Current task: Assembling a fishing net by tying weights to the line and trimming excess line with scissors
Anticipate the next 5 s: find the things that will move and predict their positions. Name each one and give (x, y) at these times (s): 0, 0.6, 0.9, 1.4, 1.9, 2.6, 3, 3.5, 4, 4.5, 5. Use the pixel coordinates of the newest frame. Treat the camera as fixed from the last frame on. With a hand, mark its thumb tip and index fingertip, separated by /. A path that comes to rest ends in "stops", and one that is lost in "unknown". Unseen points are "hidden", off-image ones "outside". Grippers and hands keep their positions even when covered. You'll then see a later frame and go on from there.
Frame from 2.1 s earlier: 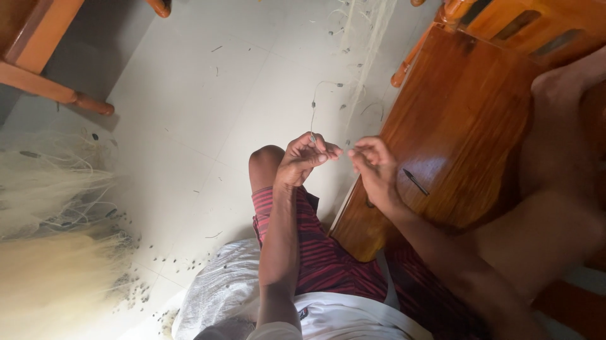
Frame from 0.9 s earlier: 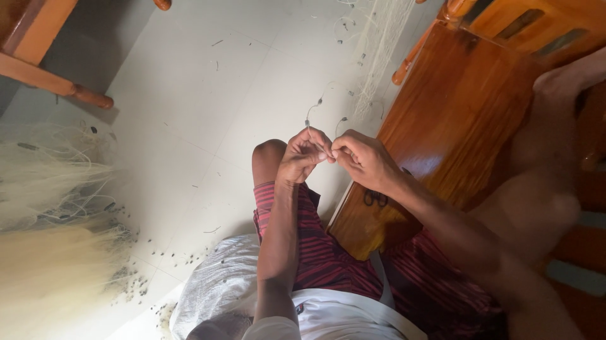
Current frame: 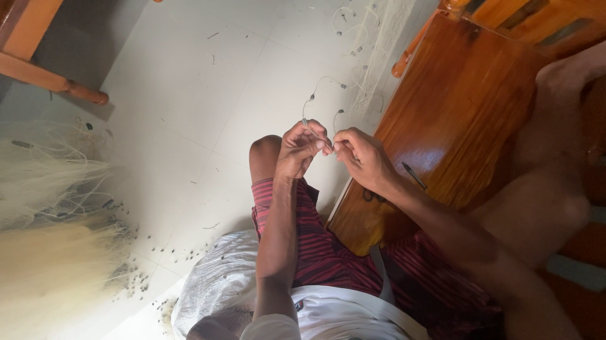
fishing net with weighted line: (319, 93) (321, 94) (319, 96) (320, 90) (313, 97) (316, 93) (313, 91) (317, 89) (311, 96) (296, 110) (278, 116)
black-handled scissors: (373, 195) (373, 195) (373, 195) (373, 195) (373, 195) (373, 195) (373, 195) (373, 195) (372, 180) (371, 181) (354, 186)
left hand: (323, 144)/(320, 129) (324, 148)/(323, 130) (325, 153)/(324, 127) (326, 152)/(324, 127) (333, 154)/(330, 131) (330, 148)/(329, 128) (331, 149)/(324, 126) (329, 145)/(321, 125) (323, 157)/(308, 138) (311, 172)/(299, 154) (290, 170)/(277, 159)
right hand: (336, 146)/(333, 143) (336, 150)/(335, 146) (336, 150)/(336, 148) (352, 146)/(346, 138) (339, 150)/(330, 149) (344, 149)/(341, 150) (343, 149)/(339, 149) (379, 172)/(380, 172) (370, 185)/(378, 185) (372, 191)/(381, 190) (359, 188)/(353, 168)

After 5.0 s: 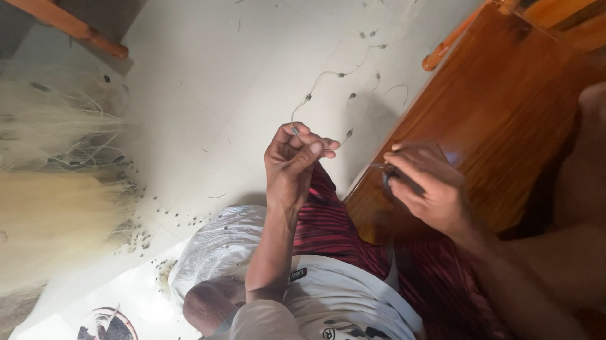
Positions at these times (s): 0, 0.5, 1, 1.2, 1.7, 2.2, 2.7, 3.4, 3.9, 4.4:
fishing net with weighted line: (315, 88) (324, 94) (324, 93) (327, 93) (328, 93) (327, 95) (326, 97) (335, 104) (333, 104) (335, 90)
black-handled scissors: (386, 170) (374, 155) (374, 157) (374, 156) (375, 157) (372, 159) (376, 163) (375, 166) (373, 167) (439, 149)
left hand: (318, 146)/(306, 133) (322, 150)/(311, 138) (328, 152)/(316, 140) (330, 152)/(318, 140) (331, 155)/(319, 142) (333, 158)/(320, 144) (342, 159)/(329, 142) (349, 166)/(337, 150) (348, 167)/(338, 151) (324, 143)/(324, 140)
right hand: (386, 175)/(385, 153) (365, 162)/(362, 145) (370, 163)/(364, 146) (373, 161)/(366, 147) (375, 159)/(366, 147) (378, 160)/(366, 150) (381, 176)/(376, 154) (381, 175)/(373, 156) (383, 175)/(372, 158) (437, 168)/(440, 143)

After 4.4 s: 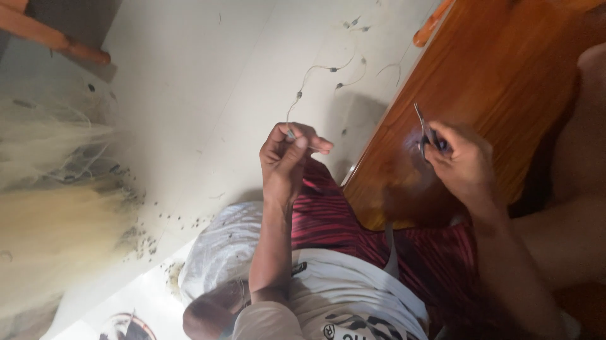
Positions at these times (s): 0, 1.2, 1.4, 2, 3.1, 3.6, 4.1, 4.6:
fishing net with weighted line: (308, 83) (336, 50) (349, 81) (491, 37) (500, 40) (517, 40) (500, 44) (504, 46)
black-handled scissors: (426, 131) (417, 181) stops
left hand: (304, 140)/(303, 136) (312, 119)/(312, 110) (320, 138)/(324, 136) (298, 155)/(298, 148) (311, 150)/(308, 144) (298, 152)/(295, 148) (293, 155)/(293, 151) (292, 154)/(290, 148)
right hand: (428, 150)/(428, 124) (381, 139)/(378, 141) (385, 90)/(360, 92) (512, 93)/(505, 99) (541, 83)/(534, 85) (546, 87)/(543, 88) (538, 95)/(536, 95) (539, 94)/(537, 93)

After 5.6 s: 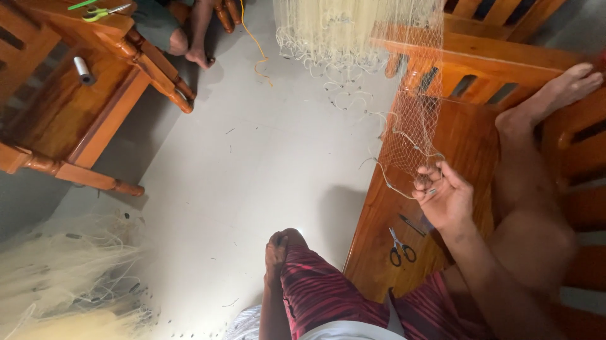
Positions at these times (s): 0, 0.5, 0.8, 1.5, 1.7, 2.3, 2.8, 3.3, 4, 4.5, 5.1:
fishing net with weighted line: (409, 142) (409, 143) (412, 148) (381, 168) (366, 180) (343, 181) (334, 183) (320, 176) (311, 178) stops
black-handled scissors: (400, 248) (400, 248) (400, 248) (400, 248) (400, 248) (400, 248) (400, 248) (388, 255) (394, 254) (400, 248) (399, 250)
left hand: (287, 238)/(285, 234) (286, 238)/(284, 233) (290, 233)/(288, 225) (340, 205)/(343, 205) (341, 206)/(347, 200) (317, 206)/(319, 208) (304, 210)/(308, 214) (300, 210)/(304, 211) (292, 210)/(297, 211) (293, 214)/(296, 214) (292, 213)/(292, 212)
right hand: (447, 164)/(441, 165) (445, 166)/(439, 166) (450, 173)/(444, 173) (398, 197)/(390, 198) (380, 206)/(372, 205) (356, 215)/(353, 213) (346, 215)/(341, 212) (384, 242)/(386, 236) (389, 257)/(395, 254) (391, 258)/(397, 256) (397, 257)/(397, 256)

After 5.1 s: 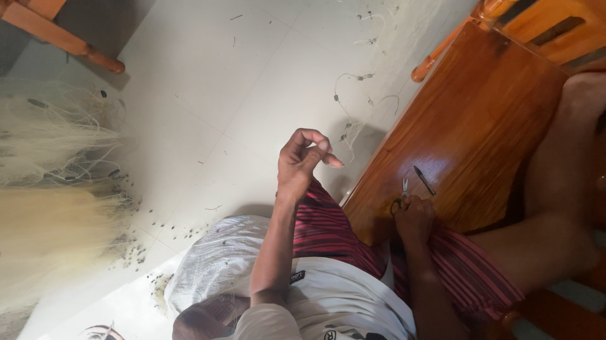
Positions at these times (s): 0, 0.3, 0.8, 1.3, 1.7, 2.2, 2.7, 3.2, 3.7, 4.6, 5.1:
fishing net with weighted line: (357, 108) (359, 115) (358, 109) (357, 113) (352, 113) (357, 116) (356, 112) (345, 112) (348, 110) (358, 111) (357, 112)
black-handled scissors: (402, 198) (400, 196) (385, 198) (389, 197) (388, 201) (388, 197) (385, 200) (388, 197) (349, 211) (333, 194) (335, 192)
left hand: (324, 145)/(323, 143) (338, 152)/(337, 143) (326, 148)/(331, 151) (323, 156)/(320, 153) (315, 152)/(308, 148) (316, 156)/(312, 153) (318, 155)/(313, 152) (309, 153)/(304, 154) (318, 154)/(314, 156) (330, 158)/(326, 161) (332, 159)/(327, 164)
right hand: (405, 206)/(406, 206) (399, 207)/(403, 205) (391, 217)/(395, 208) (377, 205)/(385, 210) (383, 212)/(390, 208) (392, 203)/(396, 203) (390, 204)/(399, 200) (390, 202)/(396, 202) (355, 227)/(340, 201) (338, 203)/(325, 184) (342, 201)/(327, 184)

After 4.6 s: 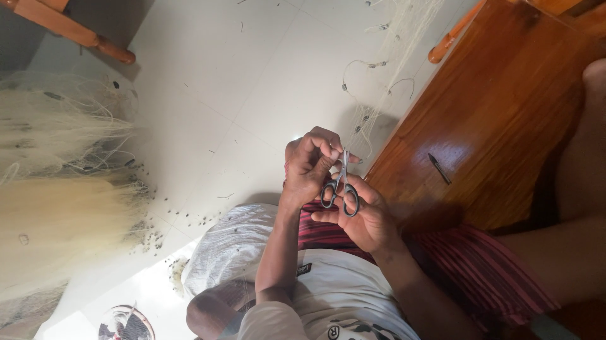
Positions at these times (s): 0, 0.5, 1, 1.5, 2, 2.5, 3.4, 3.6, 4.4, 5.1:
fishing net with weighted line: (367, 100) (366, 101) (370, 102) (368, 104) (371, 106) (372, 108) (361, 108) (360, 106) (351, 104) (350, 107)
black-handled scissors: (342, 186) (344, 185) (343, 186) (345, 186) (345, 187) (347, 195) (373, 179) (371, 178) stops
left hand: (338, 150)/(334, 153) (341, 151)/(335, 156) (341, 153)/(335, 158) (340, 154)/(335, 161) (340, 154)/(332, 162) (338, 155)/(332, 160) (324, 151)/(314, 149) (324, 151)/(312, 149) (322, 151)/(304, 148) (323, 154)/(304, 153)
right hand: (348, 196)/(334, 176) (351, 194)/(336, 176) (349, 196)/(336, 178) (355, 192)/(338, 176) (352, 194)/(336, 175) (353, 203)/(338, 185) (378, 186)/(361, 166) (375, 186)/(359, 166) (368, 183)/(354, 163) (369, 187)/(354, 168)

